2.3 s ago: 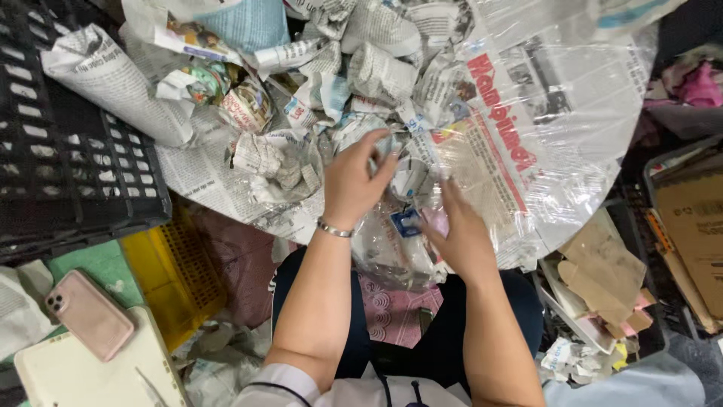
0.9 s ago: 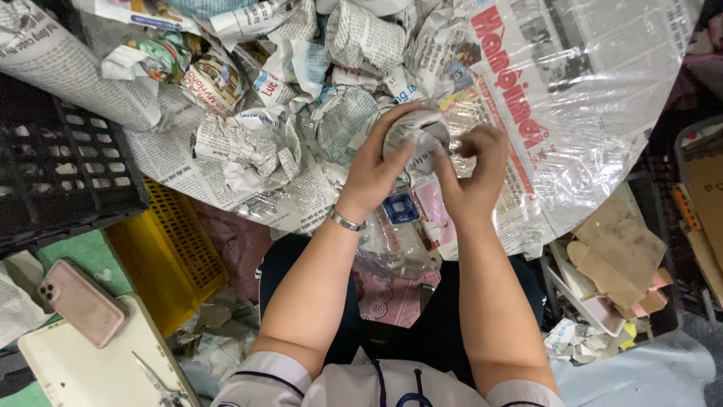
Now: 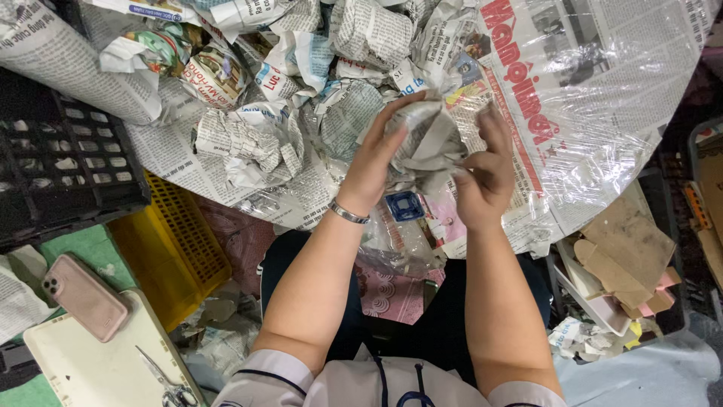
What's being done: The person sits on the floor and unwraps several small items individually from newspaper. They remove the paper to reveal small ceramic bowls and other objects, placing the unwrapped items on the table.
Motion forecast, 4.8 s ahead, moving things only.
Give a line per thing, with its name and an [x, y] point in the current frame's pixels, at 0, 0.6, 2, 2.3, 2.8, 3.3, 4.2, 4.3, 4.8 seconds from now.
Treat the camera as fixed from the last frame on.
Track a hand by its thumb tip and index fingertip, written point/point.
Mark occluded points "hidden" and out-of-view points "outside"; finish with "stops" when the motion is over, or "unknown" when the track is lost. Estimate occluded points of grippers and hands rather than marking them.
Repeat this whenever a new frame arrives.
small cream ceramic cup: hidden [410, 129] [433, 161] [437, 145] hidden hidden hidden hidden hidden
newspaper piece with blue headline: [426, 141] [425, 154] [380, 97] [354, 95] [468, 127] [434, 117] [445, 137] [468, 138] [464, 138]
left hand: [406, 124]/[418, 95] [381, 112]/[387, 90] [295, 104]/[317, 78] [343, 119]/[346, 94] [418, 128]/[407, 92] [394, 134]/[421, 110] [426, 172]/[404, 93] [433, 180]/[421, 92] [421, 166]/[403, 115]
right hand: [452, 166]/[465, 161] [438, 167]/[461, 136] [434, 173]/[438, 160] [432, 182]/[438, 148] [464, 156]/[458, 147] [456, 155]/[447, 124] [484, 151]/[487, 140] [497, 150]/[491, 149] [497, 138]/[527, 112]

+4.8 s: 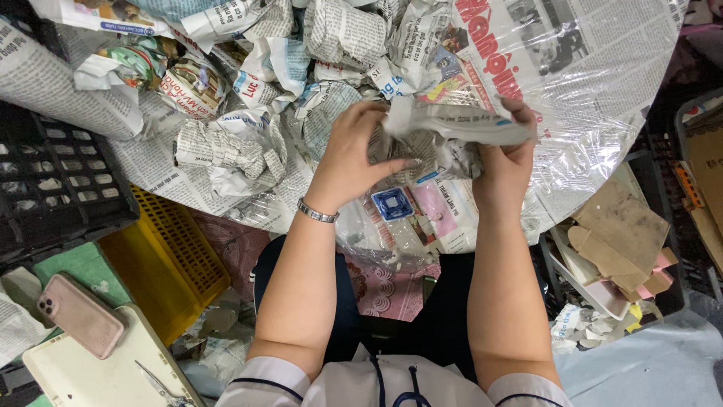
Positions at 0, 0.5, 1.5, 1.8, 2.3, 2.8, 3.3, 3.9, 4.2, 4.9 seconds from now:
newspaper piece with blue headline: [446, 133] [433, 100] [495, 211] [508, 322] [488, 358] [472, 340] [480, 325] [488, 330] stops
left hand: [407, 165]/[384, 116] [381, 131]/[377, 100] [421, 323]/[447, 216] [433, 396]/[447, 338] [437, 406]/[420, 390] [439, 367]/[436, 352] [455, 395]/[446, 369] [475, 374]/[501, 356] [465, 374]/[493, 345] [464, 378]/[485, 330]
right hand: [480, 131]/[508, 102] [470, 154]/[453, 132] [512, 296]/[538, 279] [491, 382]/[511, 381] [489, 397]/[504, 398] [482, 364]/[490, 347] [505, 341]/[502, 336] [507, 333]/[512, 330] [516, 337]/[545, 331] [458, 386]/[478, 351]

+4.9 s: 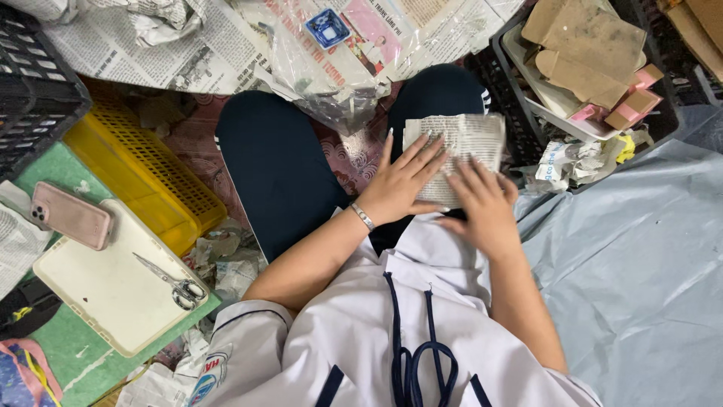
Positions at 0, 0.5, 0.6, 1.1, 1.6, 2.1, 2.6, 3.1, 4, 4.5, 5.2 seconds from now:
newspaper piece with blue headline: [454, 156] [449, 173] [448, 176] [448, 163] [460, 143] outside outside outside outside outside outside
left hand: [441, 211]/[446, 149] [415, 196]/[452, 199] [412, 204]/[445, 205] [418, 149]/[414, 155] [417, 140]/[390, 106] outside [340, 2]/outside outside outside outside outside
right hand: [439, 224]/[448, 181] [462, 227]/[465, 203] [468, 226]/[470, 199] [476, 168]/[476, 165] [478, 149]/[497, 140] [342, 8]/outside [343, 1]/outside outside outside [360, 7]/outside outside

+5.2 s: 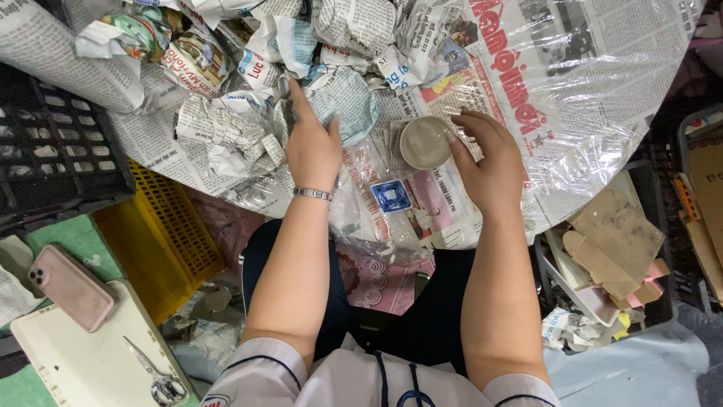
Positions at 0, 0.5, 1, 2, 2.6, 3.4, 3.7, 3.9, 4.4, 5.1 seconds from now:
small white ceramic bowl: hidden hidden hidden hidden hidden [352, 113] [347, 108] [333, 101] stops
newspaper piece with light blue panels: [341, 104] [361, 96] [437, 135] [445, 133] [422, 162] [532, 90] [501, 101] [456, 155] [387, 173] [427, 147]
left hand: [334, 119]/[283, 77] [342, 117]/[314, 79] [413, 155]/[408, 100] [400, 157]/[410, 116] [411, 161]/[409, 137] [333, 109]/[319, 84] [355, 126]/[319, 85] [380, 135]/[373, 87] [358, 110]/[347, 66] [392, 121]/[340, 57]
right hand: [450, 140]/[457, 118] [464, 134]/[476, 105] [466, 140]/[461, 129] [490, 134]/[494, 116] [470, 138]/[463, 127] [544, 120]/[567, 104] [489, 133]/[544, 115] [454, 162]/[492, 135] [440, 176]/[424, 170] [480, 130]/[473, 125]

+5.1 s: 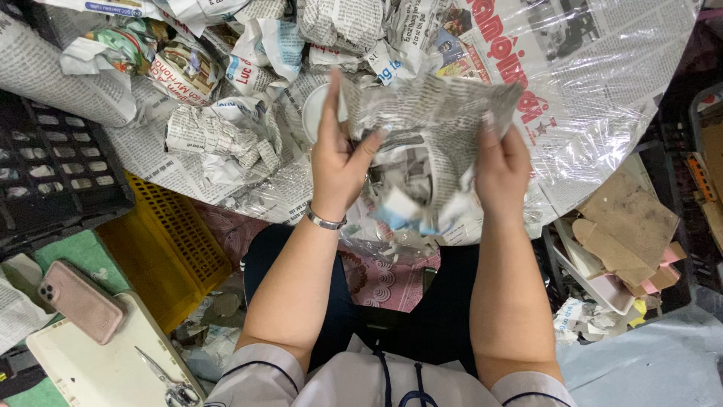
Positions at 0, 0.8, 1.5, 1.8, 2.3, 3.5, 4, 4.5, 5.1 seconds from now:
newspaper piece with light blue panels: [427, 147] [505, 331] [489, 352] [503, 338] [495, 344] [485, 326] [476, 328] [470, 338] [474, 337]
left hand: [389, 125]/[333, 62] [469, 327]/[493, 248] [473, 364]/[455, 343] [468, 387]/[502, 375] [453, 389]/[456, 355] [446, 401]/[459, 367] [443, 335]/[449, 315] [432, 332]/[421, 289] [471, 387]/[489, 341]
right hand: [482, 127]/[474, 122] [526, 340]/[589, 343] [507, 377]/[546, 389] [497, 377]/[519, 363] [497, 379]/[510, 361] [526, 344]/[524, 332] [517, 345]/[511, 340] [499, 352]/[519, 353] [513, 360]/[532, 343]

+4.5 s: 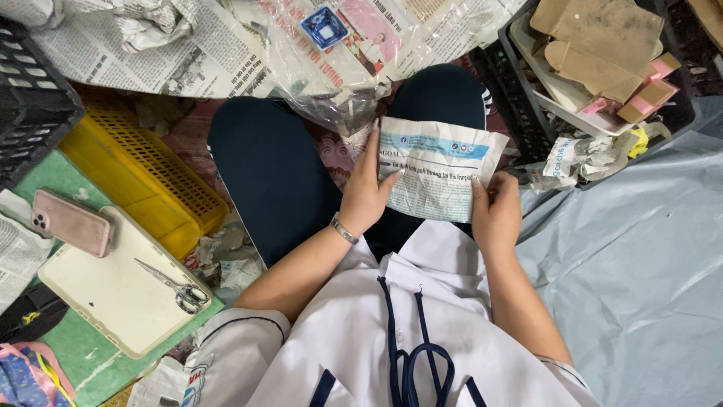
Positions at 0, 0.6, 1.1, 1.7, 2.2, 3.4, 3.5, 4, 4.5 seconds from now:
newspaper piece with light blue panels: [438, 170] [442, 167] [440, 175] [440, 190] [446, 178] [438, 149] [439, 148] [435, 212] [441, 184]
left hand: [400, 173]/[373, 126] [449, 211]/[448, 153] [424, 224]/[453, 177] [408, 198]/[443, 200] [408, 190]/[435, 183] [403, 142]/[393, 152] [404, 147]/[389, 154] [396, 194]/[414, 190] [429, 147]/[425, 142]
right hand: [474, 180]/[494, 175] [491, 186]/[500, 156] [491, 192]/[469, 179] [482, 191]/[474, 187] [476, 186]/[467, 170] [468, 150]/[478, 158] [469, 151]/[482, 157] [455, 224]/[483, 137] [447, 185]/[445, 176]

